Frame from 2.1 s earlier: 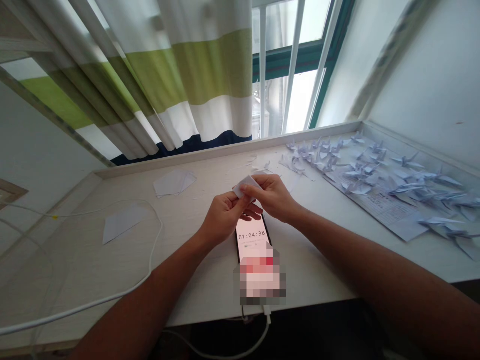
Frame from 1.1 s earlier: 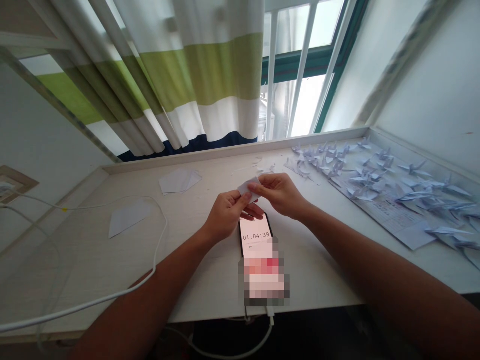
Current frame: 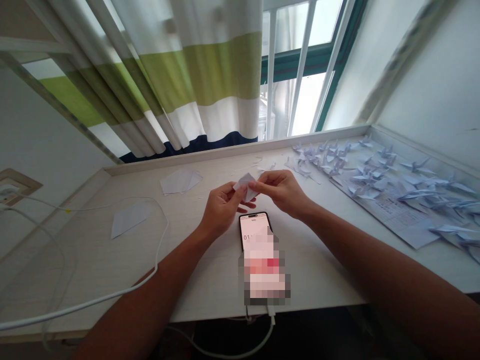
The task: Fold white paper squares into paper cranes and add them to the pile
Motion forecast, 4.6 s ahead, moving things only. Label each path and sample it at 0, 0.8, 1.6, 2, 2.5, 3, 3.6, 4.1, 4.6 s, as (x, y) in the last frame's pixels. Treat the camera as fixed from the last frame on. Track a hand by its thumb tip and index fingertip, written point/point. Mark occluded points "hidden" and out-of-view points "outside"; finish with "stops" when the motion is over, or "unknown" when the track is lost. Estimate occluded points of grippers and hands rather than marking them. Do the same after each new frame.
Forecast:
folded white paper square: (246, 186) (248, 191) (248, 186) (241, 175) (244, 177) (246, 180) (246, 181) (242, 179) (241, 177)
left hand: (250, 184)/(252, 192) (252, 189)/(252, 196) (252, 189)/(257, 184) (238, 177)/(236, 169) (242, 181)/(245, 178) (254, 188)/(254, 186) (253, 188)/(254, 188) (252, 185)/(250, 186) (250, 183)/(249, 183)
right hand: (248, 184)/(254, 192) (248, 185)/(257, 193) (250, 182)/(253, 183) (250, 187)/(244, 183) (251, 185)/(249, 184) (249, 180)/(253, 178) (249, 181)/(255, 172) (247, 179)/(248, 185) (245, 182)/(244, 183)

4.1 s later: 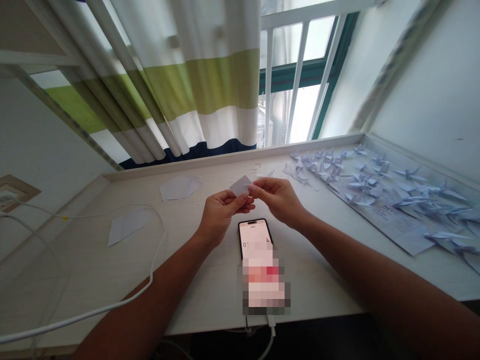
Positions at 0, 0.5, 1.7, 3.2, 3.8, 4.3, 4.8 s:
folded white paper square: (241, 187) (240, 185) (244, 184) (257, 192) (248, 191) (246, 195) (250, 196)
left hand: (251, 193)/(249, 194) (249, 191)/(248, 190) (253, 196)/(253, 194) (255, 199)/(257, 204) (253, 201)/(254, 184) (253, 201)/(259, 195) (255, 203)/(258, 201)
right hand: (246, 187)/(246, 193) (244, 190)/(243, 191) (250, 184)/(250, 189) (258, 182)/(254, 177) (249, 189)/(249, 190) (246, 195)/(248, 194) (246, 196)/(250, 194)

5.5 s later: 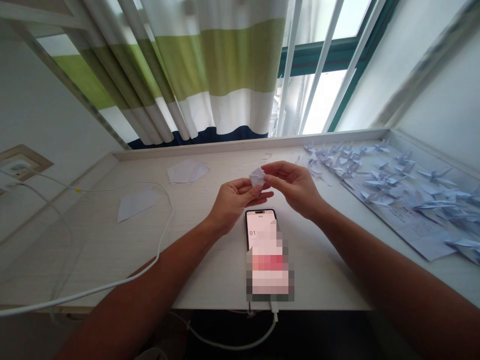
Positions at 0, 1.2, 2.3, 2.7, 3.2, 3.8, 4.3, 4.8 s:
left hand: (266, 184)/(267, 180) (260, 178)/(265, 186) (263, 179)/(264, 185) (269, 183)/(270, 187) (272, 185)/(270, 192) (276, 193)/(277, 197) (264, 179)/(271, 184) (265, 183)/(263, 180)
right hand: (262, 175)/(260, 170) (260, 178)/(260, 180) (260, 178)/(261, 178) (261, 175)/(261, 184) (262, 175)/(263, 182) (259, 179)/(264, 189) (259, 180)/(261, 183) (261, 174)/(264, 184)

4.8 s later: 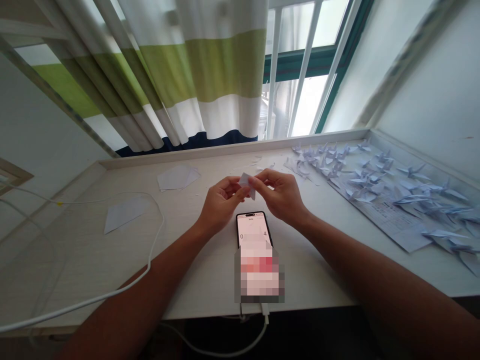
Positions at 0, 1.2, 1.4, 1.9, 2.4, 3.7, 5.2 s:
folded white paper square: (247, 184) (237, 189) (237, 188) (239, 190) (242, 183) (245, 191) (245, 193)
left hand: (251, 186)/(251, 183) (241, 188)/(239, 189) (241, 188)/(239, 189) (243, 189)/(241, 188) (248, 188)/(240, 180) (247, 186)/(246, 185) (247, 183)/(244, 184)
right hand: (246, 178)/(251, 187) (244, 216)/(240, 191) (244, 214)/(241, 191) (245, 203)/(244, 192) (245, 187)/(241, 177) (243, 186)/(247, 188) (244, 184)/(246, 188)

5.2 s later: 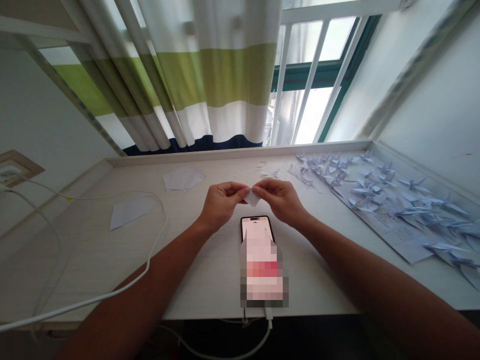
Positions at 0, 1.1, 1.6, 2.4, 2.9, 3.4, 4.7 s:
left hand: (255, 188)/(250, 189) (249, 187)/(249, 187) (257, 196)/(256, 187) (252, 190)/(249, 190) (247, 190)/(244, 187) (256, 195)/(251, 192) (253, 205)/(257, 207)
right hand: (251, 189)/(252, 193) (251, 205)/(246, 204) (260, 188)/(259, 194) (251, 192)/(247, 189) (253, 192)/(246, 185) (252, 196)/(248, 188) (257, 197)/(255, 195)

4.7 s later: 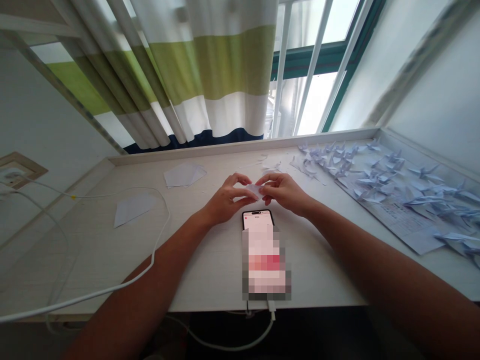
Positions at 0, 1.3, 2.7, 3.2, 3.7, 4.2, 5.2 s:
folded white paper square: (254, 191) (254, 195) (253, 198) (254, 198) (253, 197) (248, 179) (257, 202)
left hand: (253, 199)/(258, 200) (248, 197)/(251, 198) (243, 201)/(246, 202) (245, 201)/(243, 202) (248, 199)/(247, 197) (251, 178)/(253, 185) (263, 196)/(257, 205)
right hand: (257, 190)/(256, 188) (262, 192)/(259, 195) (262, 197)/(260, 199) (261, 196)/(261, 197) (260, 196)/(256, 185) (249, 187)/(257, 189) (264, 166)/(256, 179)

